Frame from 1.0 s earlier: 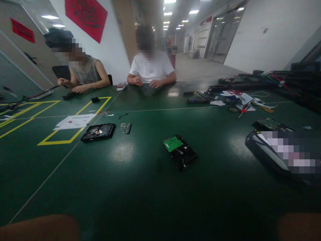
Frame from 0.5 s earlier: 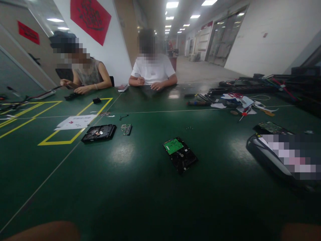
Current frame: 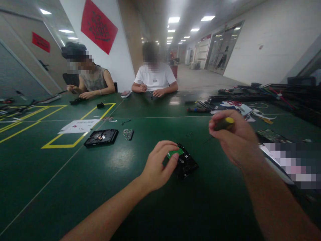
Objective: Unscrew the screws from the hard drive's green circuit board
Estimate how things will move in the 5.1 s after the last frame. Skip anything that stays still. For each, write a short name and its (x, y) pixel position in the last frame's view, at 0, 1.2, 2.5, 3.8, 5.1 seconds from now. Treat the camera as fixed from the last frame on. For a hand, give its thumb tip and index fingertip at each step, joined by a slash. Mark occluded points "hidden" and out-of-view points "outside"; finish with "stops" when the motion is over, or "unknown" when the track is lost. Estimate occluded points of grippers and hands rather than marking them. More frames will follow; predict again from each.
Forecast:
yellow and black screwdriver: (221, 126) (192, 134) (191, 140) stops
left hand: (176, 155)/(180, 149) (186, 182)/(183, 156) stops
right hand: (208, 126)/(206, 118) (187, 135)/(190, 133) (186, 136)/(183, 132) (190, 138)/(187, 138) (190, 134)/(188, 132)

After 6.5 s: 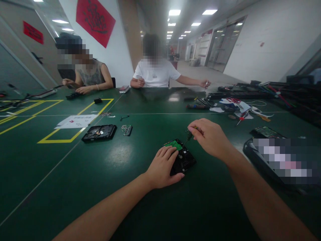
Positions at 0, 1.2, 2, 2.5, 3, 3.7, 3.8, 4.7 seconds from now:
right hand: (191, 127)/(189, 129) (191, 129)/(186, 128) (189, 129)/(187, 125) (192, 130)/(182, 127) (187, 129)/(185, 128) (188, 129)/(183, 129) (189, 131)/(181, 129) (189, 129)/(185, 124)

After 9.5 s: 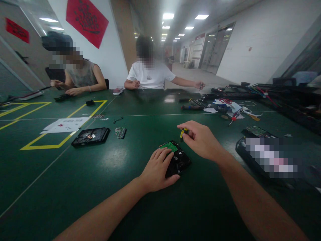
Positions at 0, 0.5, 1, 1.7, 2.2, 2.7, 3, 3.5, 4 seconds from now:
yellow and black screwdriver: (182, 135) (182, 135) (170, 139) (149, 141) stops
left hand: (179, 178)/(177, 153) (178, 178)/(176, 153) (180, 177)/(175, 151) (153, 145)/(158, 151) stops
right hand: (185, 134)/(176, 129) (183, 131)/(178, 126) (177, 140)/(179, 134) unknown

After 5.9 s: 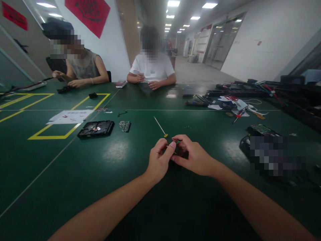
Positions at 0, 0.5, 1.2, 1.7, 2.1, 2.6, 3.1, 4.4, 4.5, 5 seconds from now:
yellow and black screwdriver: (167, 137) (204, 129) (201, 136) (197, 137) (186, 127) (189, 129) (190, 128) stops
left hand: (174, 143)/(177, 145) (187, 173)/(181, 145) stops
right hand: (174, 157)/(172, 141) (202, 130)/(203, 126) (198, 135)/(197, 135) (191, 136)/(192, 135) (183, 129)/(182, 124) (186, 126)/(185, 122) (188, 128)/(185, 123) (189, 128)/(186, 125) (189, 128)/(186, 125) (189, 129)/(184, 123)

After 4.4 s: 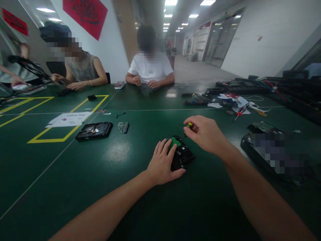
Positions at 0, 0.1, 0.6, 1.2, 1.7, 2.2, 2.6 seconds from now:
yellow and black screwdriver: (189, 127) (188, 127) (189, 129) (186, 127) (180, 130) (187, 127) (187, 131)
left hand: (185, 171)/(179, 144) (185, 171)/(179, 144) (185, 172)/(179, 144) (185, 171)/(178, 144) (186, 171)/(178, 144) (184, 171)/(180, 146) (179, 158)/(174, 143)
right hand: (186, 127)/(184, 124) (186, 127)/(184, 124) (187, 128)/(182, 122) (185, 129)/(182, 122) (183, 126)/(174, 124) (183, 122)/(188, 123) (188, 126)/(181, 126)

